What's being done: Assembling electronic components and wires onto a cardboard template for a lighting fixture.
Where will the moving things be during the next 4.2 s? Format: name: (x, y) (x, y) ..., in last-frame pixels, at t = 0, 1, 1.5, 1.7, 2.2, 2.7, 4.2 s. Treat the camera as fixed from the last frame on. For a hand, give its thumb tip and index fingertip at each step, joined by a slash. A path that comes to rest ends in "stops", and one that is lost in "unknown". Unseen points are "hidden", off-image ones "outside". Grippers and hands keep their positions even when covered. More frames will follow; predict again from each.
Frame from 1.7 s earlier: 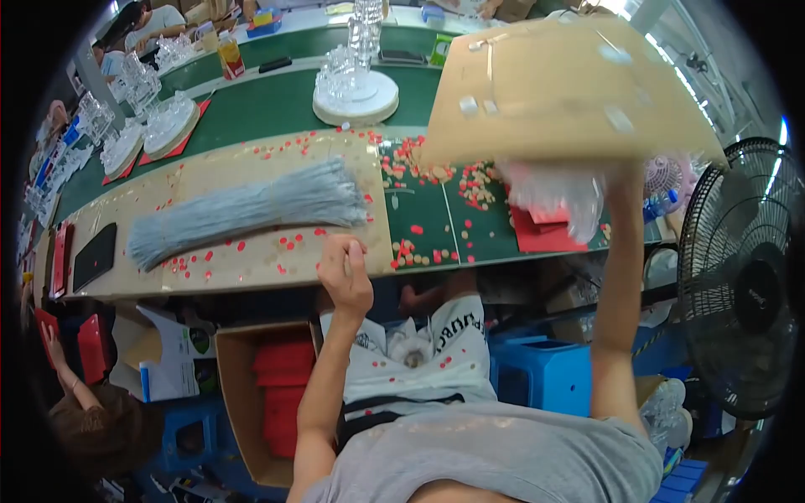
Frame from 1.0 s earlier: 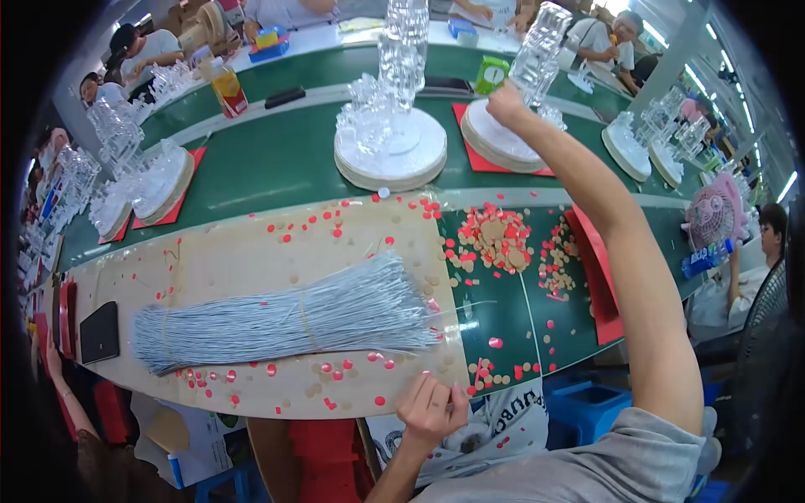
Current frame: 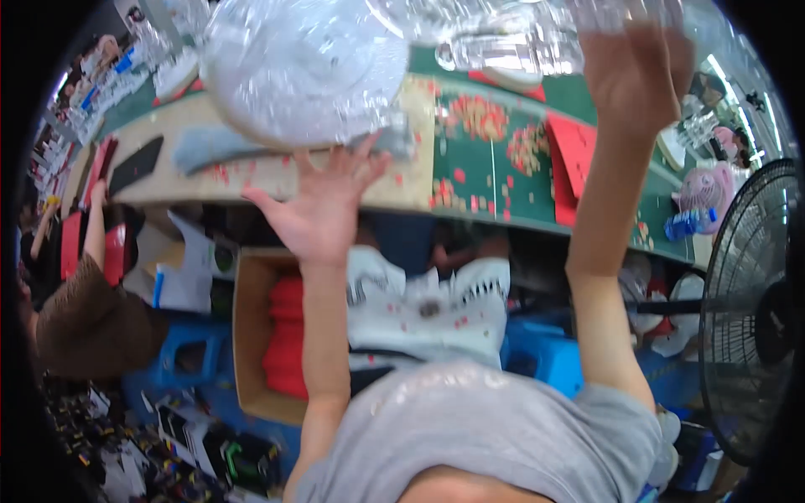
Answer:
clear plastic tower lamp with round white base: (327, 65) (395, 312) (459, 302) (456, 298) (454, 293) (434, 292) hidden
red and brown punched cardboard sheet: (575, 153) (575, 153) (575, 153) (575, 153) (575, 153) (575, 153) (442, 287)
left hand: (243, 188)/(309, 130) (351, 337)/(367, 311) (414, 297)/(427, 282) (388, 303)/(396, 279) (378, 306)/(353, 280) (393, 325)/(388, 336) (372, 324)/(393, 327)
right hand: (663, 58)/(644, 8) (442, 313)/(439, 290) (443, 375)/(458, 315) (437, 380)/(434, 318) (458, 365)/(423, 314) (462, 362)/(427, 322) (516, 331)/(531, 296)

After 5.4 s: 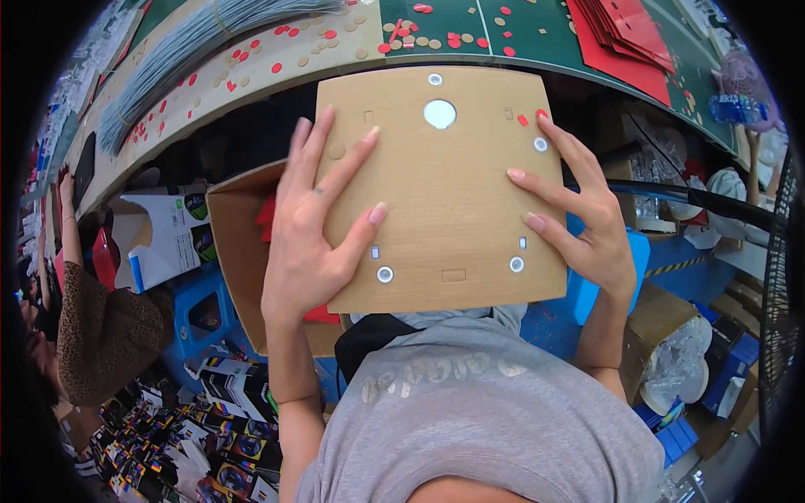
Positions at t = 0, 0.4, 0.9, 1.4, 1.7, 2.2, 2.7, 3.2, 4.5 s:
red and brown punched cardboard sheet: (440, 195) (440, 202) (441, 190) (437, 184) (443, 183) (498, 202) (484, 198) (487, 185) (482, 172)
thin silver wire tie: hidden hidden hidden outside (517, 27) (529, 102) (530, 242) (532, 243) (672, 245)
left hand: (361, 214)/(364, 142) (382, 218)/(398, 149) (438, 272)/(469, 203) (445, 267)/(473, 210) (455, 297)/(482, 229) (438, 300)/(496, 242) (453, 307)/(504, 254) (453, 311)/(508, 256) (460, 309)/(509, 253)
right hand: (538, 215)/(517, 171) (523, 190)/(498, 150) outside outside (687, 137)/(679, 120) unknown

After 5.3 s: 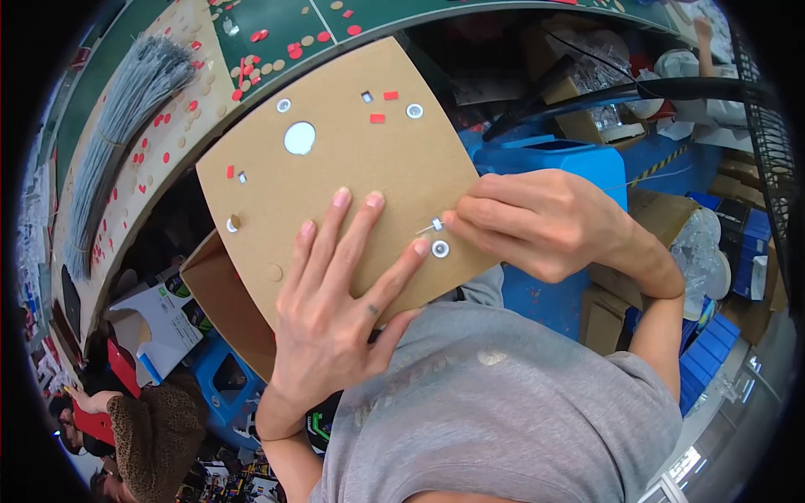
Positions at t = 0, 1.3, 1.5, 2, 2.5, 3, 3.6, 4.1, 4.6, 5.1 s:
red and brown punched cardboard sheet: (346, 182) (352, 169) (348, 169) (351, 186) (346, 191) (345, 186) (341, 195) (335, 201) (336, 206) (338, 212)
thin silver wire tie: (430, 228) (365, 226) (490, 158) (524, 141) (477, 152) (463, 172) (474, 150) (463, 174) (470, 178) (457, 213)
left hand: (403, 316)/(423, 246) (301, 259)/(316, 236) (302, 263)/(308, 242) (378, 315)/(343, 291) (391, 314)/(342, 284) (392, 319)/(346, 284) (396, 319)/(342, 287) (324, 298)/(303, 288) (282, 319)/(274, 324) (278, 269)/(259, 221)
right hand: (495, 234)/(458, 210) (404, 285)/(397, 192) (349, 273)/(328, 249) (396, 231)/(358, 236) (422, 257)/(354, 262) (423, 271)/(356, 256) (429, 265)/(367, 251) (401, 279)/(350, 266) (407, 317)/(344, 284) (558, 243)/(533, 199)

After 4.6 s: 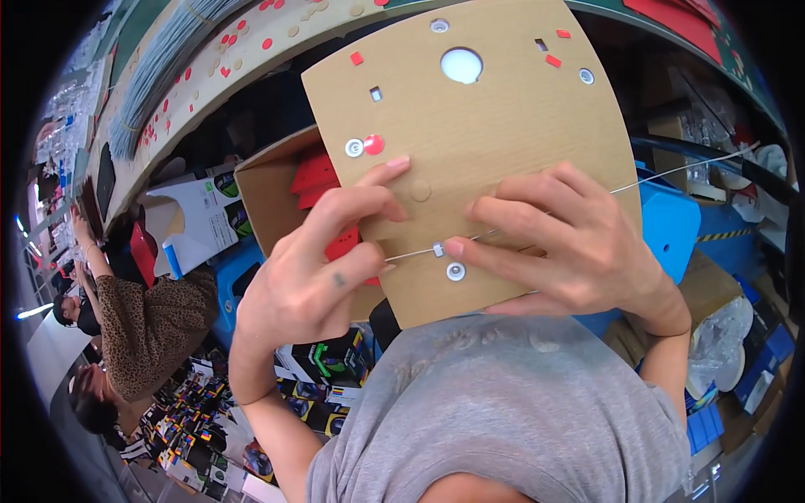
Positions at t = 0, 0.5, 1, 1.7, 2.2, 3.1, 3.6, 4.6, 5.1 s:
red and brown punched cardboard sheet: (472, 157) (470, 165) (500, 143) (481, 168) (478, 173) (475, 174) (477, 175) (485, 209) (486, 197)
thin silver wire tie: (619, 190) (587, 215) (666, 173) (623, 229) (630, 231) (629, 230) (638, 227) (539, 278) (601, 251)
left hand: (366, 258)/(358, 261) (378, 202)/(382, 142) (517, 289)/(549, 199) (508, 241)/(537, 135) (512, 252)/(527, 127) (518, 255)/(527, 125) (520, 253)/(536, 108) (418, 138)/(404, 142) (392, 156)/(338, 79)
right hand: (499, 297)/(458, 243) (665, 285)/(656, 234) unknown

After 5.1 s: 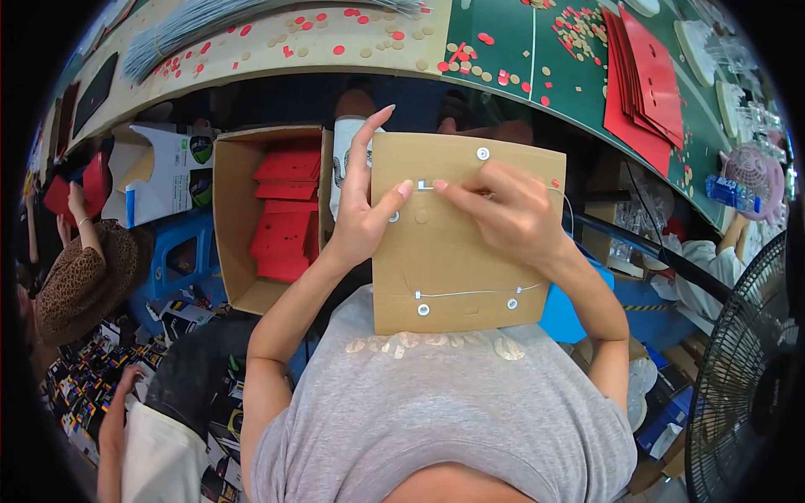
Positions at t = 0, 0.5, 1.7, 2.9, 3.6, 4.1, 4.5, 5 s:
red and brown punched cardboard sheet: (465, 236) (466, 235) (467, 227) (470, 225) (470, 223) (472, 236) (429, 217) (447, 247)
thin silver wire tie: (535, 287) (536, 287) (545, 278) (546, 205) (540, 206) (495, 294) (442, 281) (464, 311)
left hand: (408, 187)/(388, 112) (414, 187)/(400, 125) (411, 182)/(397, 115) (399, 171)/(400, 175) (408, 162)/(411, 178) (405, 195)/(416, 179) (394, 183)/(400, 133) (413, 181)/(412, 178)
right hand: (472, 202)/(440, 183) (487, 214)/(446, 186) (472, 209)/(437, 179) (519, 256)/(547, 230) (508, 269)/(529, 243) (432, 206)/(419, 144) (447, 175)/(488, 133) (477, 187)/(475, 171)

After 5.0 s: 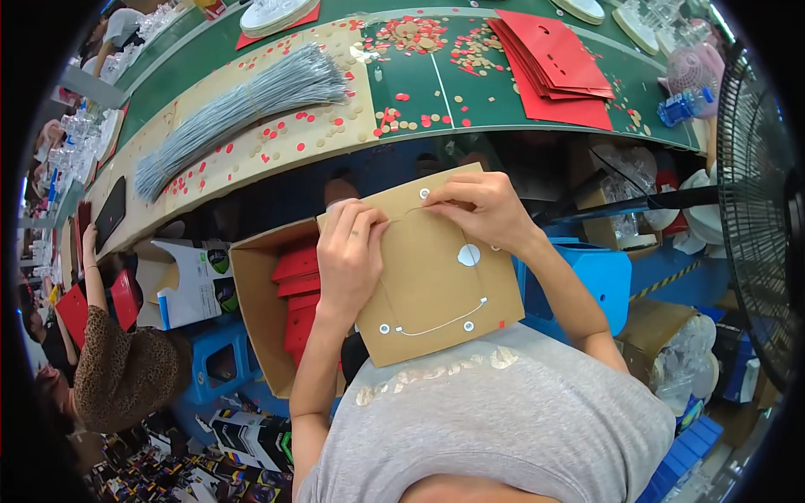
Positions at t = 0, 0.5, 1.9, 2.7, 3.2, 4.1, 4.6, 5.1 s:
red and brown punched cardboard sheet: (428, 267) (433, 245) (449, 254) (444, 245) (448, 251) (446, 240) outside (356, 17)
thin silver wire tie: (463, 317) (473, 298) (473, 308) (483, 290) (483, 299) (478, 288) hidden hidden
left hand: (382, 224)/(378, 219) (387, 221)/(403, 190) (408, 231)/(406, 223) (401, 216)/(433, 187) (406, 229)/(431, 199) (397, 201)/(410, 176) (321, 123)/(319, 115) (370, 142)/(360, 125)
right hand: (434, 209)/(426, 197) (442, 208)/(432, 194) (420, 200)/(424, 199) (436, 209)/(441, 192) (443, 202)/(448, 187) (478, 250)/(477, 226) outside outside

